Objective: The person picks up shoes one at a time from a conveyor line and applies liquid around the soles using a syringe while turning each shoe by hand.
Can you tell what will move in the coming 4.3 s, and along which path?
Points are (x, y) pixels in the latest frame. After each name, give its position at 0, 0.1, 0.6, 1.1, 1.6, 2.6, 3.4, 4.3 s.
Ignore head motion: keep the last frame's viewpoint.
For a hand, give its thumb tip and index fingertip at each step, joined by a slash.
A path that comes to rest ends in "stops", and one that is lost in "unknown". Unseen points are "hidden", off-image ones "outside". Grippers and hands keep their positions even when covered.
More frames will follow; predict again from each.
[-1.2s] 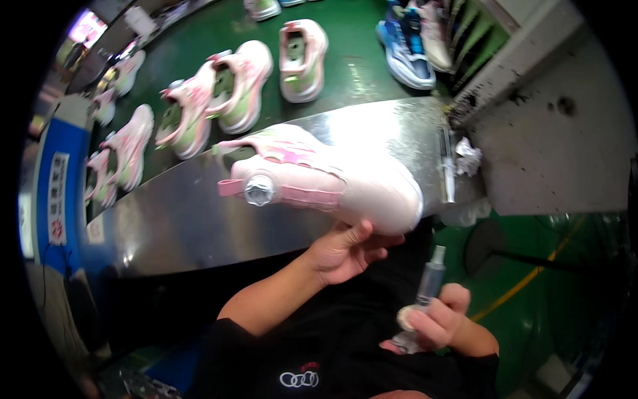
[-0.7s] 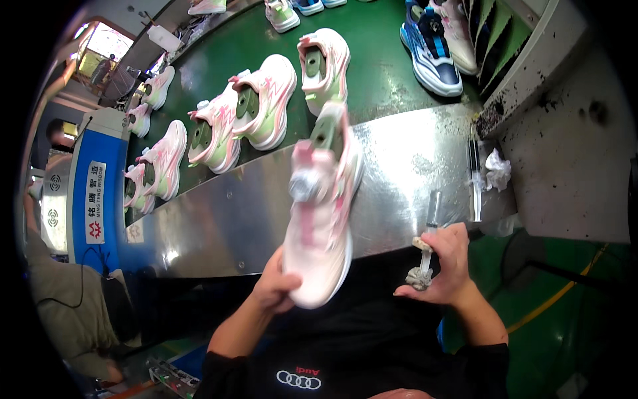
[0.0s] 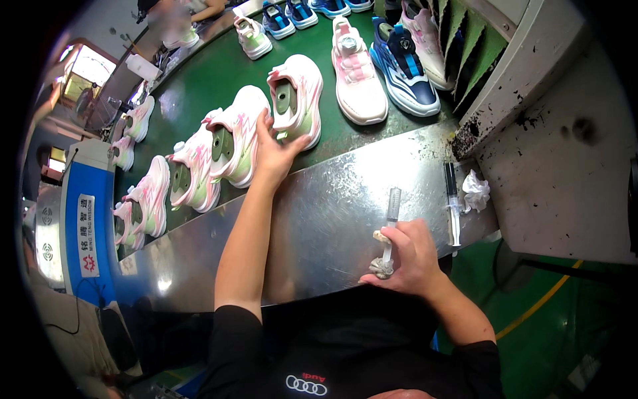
pink and white sneaker: (297, 100) (296, 105) (273, 188) (308, 233) (303, 240) (279, 276) (272, 277) (257, 259)
clear syringe with padded plunger: (390, 229) (393, 235) (395, 231) (406, 239) (401, 243) (235, 293) (245, 294) (312, 293)
left hand: (308, 137)/(265, 112) (311, 129)/(273, 102) (255, 241)/(237, 188) (249, 198)/(251, 186) (266, 174)/(270, 160) (232, 283)/(218, 228) (225, 288)/(212, 227) (203, 237)/(223, 204)
right hand: (366, 275)/(386, 230) (368, 278)/(387, 234) (370, 270)/(391, 229) (383, 287)/(403, 235) (383, 286)/(400, 233) outside/(219, 291) outside/(240, 299) (366, 386)/(313, 298)

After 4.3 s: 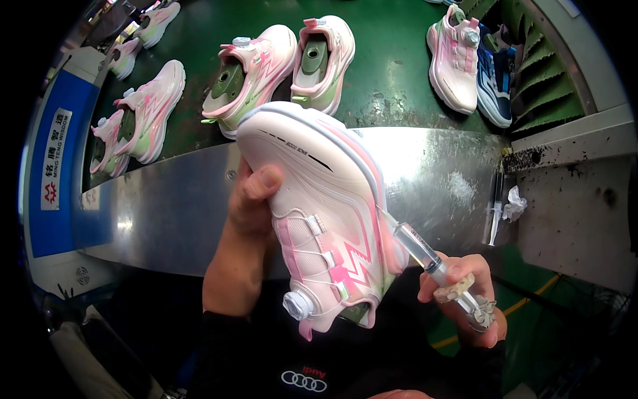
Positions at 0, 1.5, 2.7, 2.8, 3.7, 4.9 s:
pink and white sneaker: (321, 214) (312, 214) (263, 256) (270, 257) (342, 242) (383, 213)
clear syringe with padded plunger: (437, 268) (427, 310) (402, 293) (402, 294) (470, 354) (450, 335)
left hand: (272, 171)/(296, 132) (245, 128)/(279, 116) (232, 304)/(236, 276) (252, 322)/(254, 284) (388, 314)/(407, 288) (428, 270)/(449, 254)
right hand: (491, 354)/(448, 273) (457, 372)/(431, 318) (411, 356)/(408, 297) (410, 359)/(407, 300) outside/(470, 363) (421, 366)/(436, 350)

